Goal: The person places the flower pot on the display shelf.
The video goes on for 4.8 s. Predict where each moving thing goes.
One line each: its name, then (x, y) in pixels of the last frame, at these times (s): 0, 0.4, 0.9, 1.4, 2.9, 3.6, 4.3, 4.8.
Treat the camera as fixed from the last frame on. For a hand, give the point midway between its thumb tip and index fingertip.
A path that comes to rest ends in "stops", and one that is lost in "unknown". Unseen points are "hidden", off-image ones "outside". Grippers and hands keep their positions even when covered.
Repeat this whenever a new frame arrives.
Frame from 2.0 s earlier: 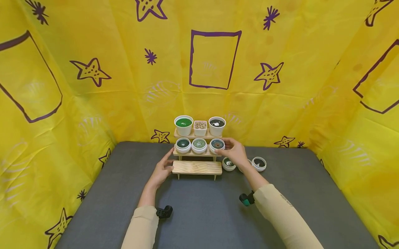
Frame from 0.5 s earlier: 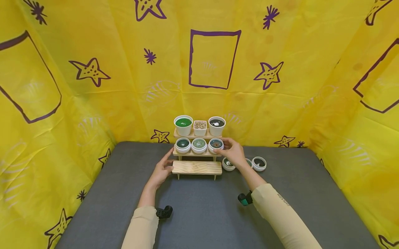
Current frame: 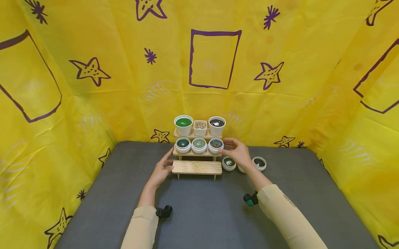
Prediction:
right hand: (219, 146) (229, 147) (248, 150) (260, 154) (259, 164) (260, 164) (265, 160) (262, 157)

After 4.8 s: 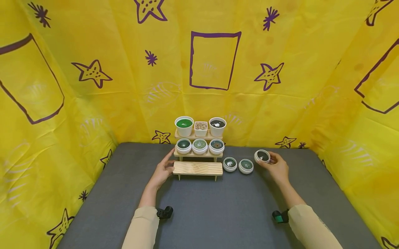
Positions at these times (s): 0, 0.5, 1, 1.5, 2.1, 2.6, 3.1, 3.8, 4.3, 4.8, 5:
round white pot with charcoal top: (262, 157) (251, 157) (236, 161) (223, 166) (204, 166) (194, 164) (187, 164) (183, 165) stops
right hand: (263, 157) (250, 158) (235, 163) (221, 167) (202, 167) (191, 165) (184, 165) stops

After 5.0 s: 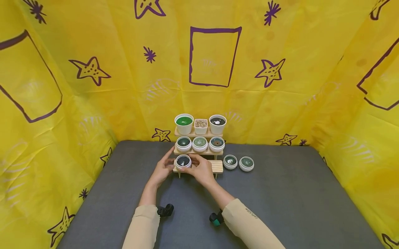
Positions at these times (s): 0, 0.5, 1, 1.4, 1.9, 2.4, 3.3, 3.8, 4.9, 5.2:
right hand: (181, 163) (189, 163) (200, 164) (212, 165) (226, 163) (241, 160) (248, 163) (247, 164) (251, 162) (251, 160)

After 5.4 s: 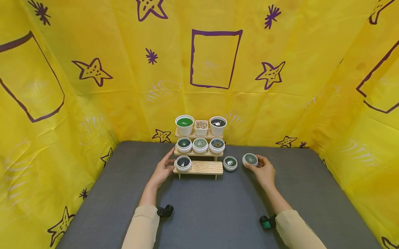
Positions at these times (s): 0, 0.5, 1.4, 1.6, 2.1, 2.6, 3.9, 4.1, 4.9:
round white pot with gray-green top: (250, 160) (242, 162) (222, 164) (217, 164) (206, 164) (202, 163) stops
right hand: (250, 161) (241, 163) (220, 165) (215, 165) (204, 165) (200, 163) (198, 164) (199, 163) (209, 161)

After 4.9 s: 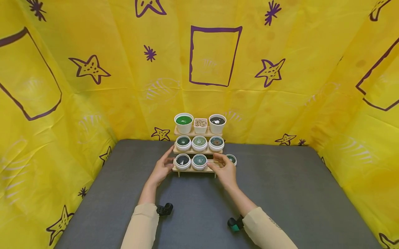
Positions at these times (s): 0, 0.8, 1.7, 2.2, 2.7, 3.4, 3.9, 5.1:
round white pot with dark green top: (231, 160) (231, 160) (229, 161) (230, 161) (230, 161) (231, 163) (234, 161) (221, 162)
right hand: (208, 160) (225, 159) (231, 161) (229, 161) (229, 161) (231, 162) (234, 161) (220, 162)

